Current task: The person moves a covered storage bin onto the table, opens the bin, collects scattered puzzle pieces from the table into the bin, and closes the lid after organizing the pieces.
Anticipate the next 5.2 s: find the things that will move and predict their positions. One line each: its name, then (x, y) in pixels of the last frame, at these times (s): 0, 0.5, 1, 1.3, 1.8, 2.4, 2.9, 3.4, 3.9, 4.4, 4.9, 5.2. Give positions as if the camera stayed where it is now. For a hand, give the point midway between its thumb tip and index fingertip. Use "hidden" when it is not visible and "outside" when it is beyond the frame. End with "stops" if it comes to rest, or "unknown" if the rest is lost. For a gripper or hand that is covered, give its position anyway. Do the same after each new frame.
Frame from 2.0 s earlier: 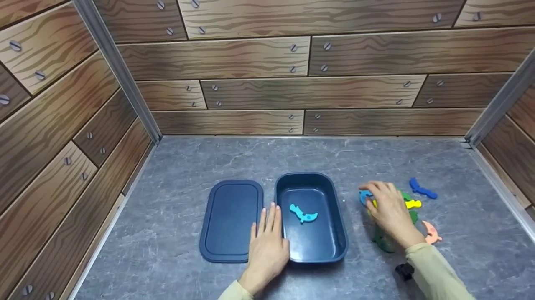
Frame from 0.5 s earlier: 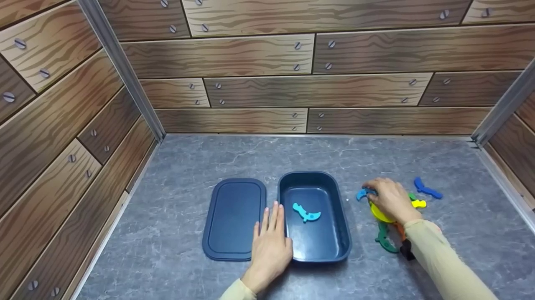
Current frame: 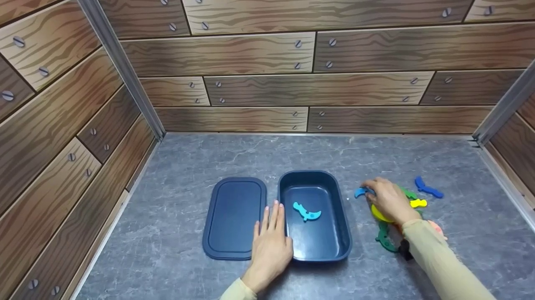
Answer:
light blue curved puzzle piece: (363, 192) (362, 187) (360, 186) (360, 187) (361, 194) (361, 193) (350, 191) (335, 190) (320, 195) (312, 223) stops
right hand: (368, 194) (368, 191) (366, 190) (365, 191) (364, 193) (366, 191) (356, 190) (340, 192) (327, 198) (325, 198) (337, 197) (347, 197)

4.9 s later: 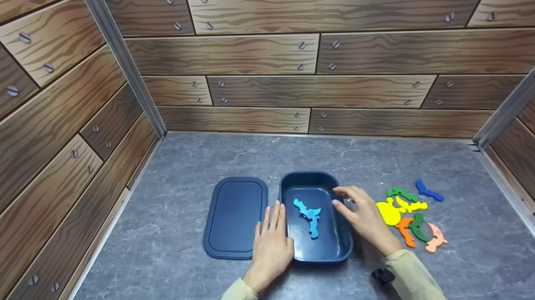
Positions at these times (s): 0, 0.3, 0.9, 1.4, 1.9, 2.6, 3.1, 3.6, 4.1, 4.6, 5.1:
round yellow head puzzle piece: (388, 213) (388, 213) (388, 213) (382, 212) (381, 212) (381, 212) (380, 209) (377, 208) (374, 206) (375, 204) (373, 200)
right hand: (339, 198) (348, 199) (367, 203) (376, 209) (378, 212) (376, 213) (376, 207) (377, 200) (377, 200) (382, 196) (384, 191)

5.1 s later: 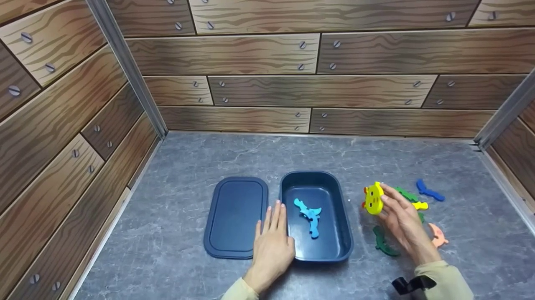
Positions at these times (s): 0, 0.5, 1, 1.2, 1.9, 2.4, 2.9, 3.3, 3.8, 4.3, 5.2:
round yellow head puzzle piece: (374, 199) (365, 195) (351, 193) (346, 194) (329, 196) (323, 200) (311, 217) (326, 242) stops
right hand: (384, 191) (375, 188) (361, 189) (354, 191) (329, 198) (320, 204) (314, 206) (321, 202) (334, 202) (345, 202) (368, 201)

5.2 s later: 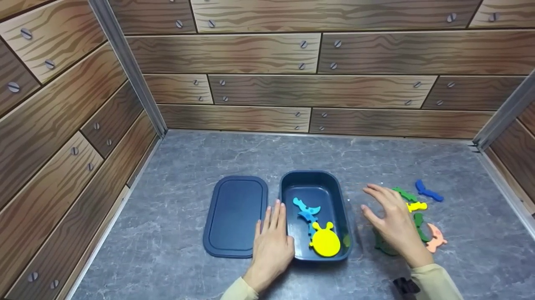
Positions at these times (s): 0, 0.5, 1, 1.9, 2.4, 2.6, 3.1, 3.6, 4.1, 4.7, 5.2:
yellow curved puzzle piece: (413, 207) (413, 207) (413, 207) (404, 203) (404, 205) (404, 205) (408, 207) (408, 207) (407, 208) (399, 208) (396, 203)
right hand: (367, 201) (377, 200) (385, 198) (400, 201) (402, 207) (403, 209) (411, 212) (410, 213) (407, 211) (397, 211) (396, 205)

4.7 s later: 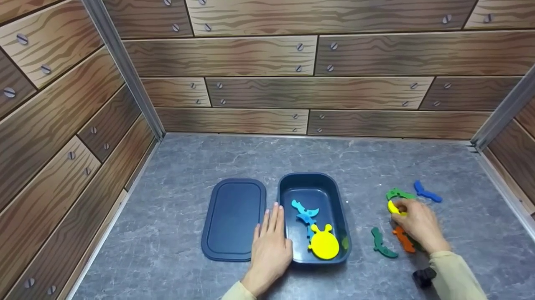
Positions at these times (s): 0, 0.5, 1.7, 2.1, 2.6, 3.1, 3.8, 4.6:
yellow curved puzzle piece: (396, 210) (393, 205) (385, 195) (381, 192) (373, 189) (363, 186) (344, 188) (329, 197)
right hand: (396, 212) (395, 207) (390, 194) (388, 192) (379, 189) (368, 190) (350, 192) (331, 200)

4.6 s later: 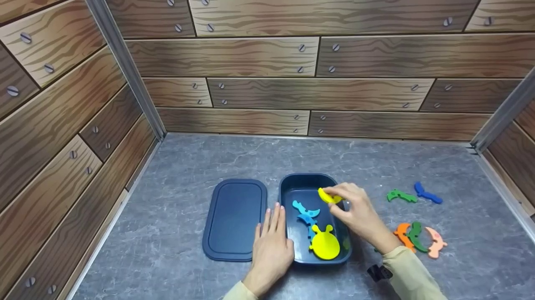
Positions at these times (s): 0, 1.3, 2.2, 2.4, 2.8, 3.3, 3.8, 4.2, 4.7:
yellow curved puzzle piece: (330, 197) (321, 221) stops
right hand: (332, 200) (336, 205) (365, 214) (368, 218) (373, 234) (376, 243) stops

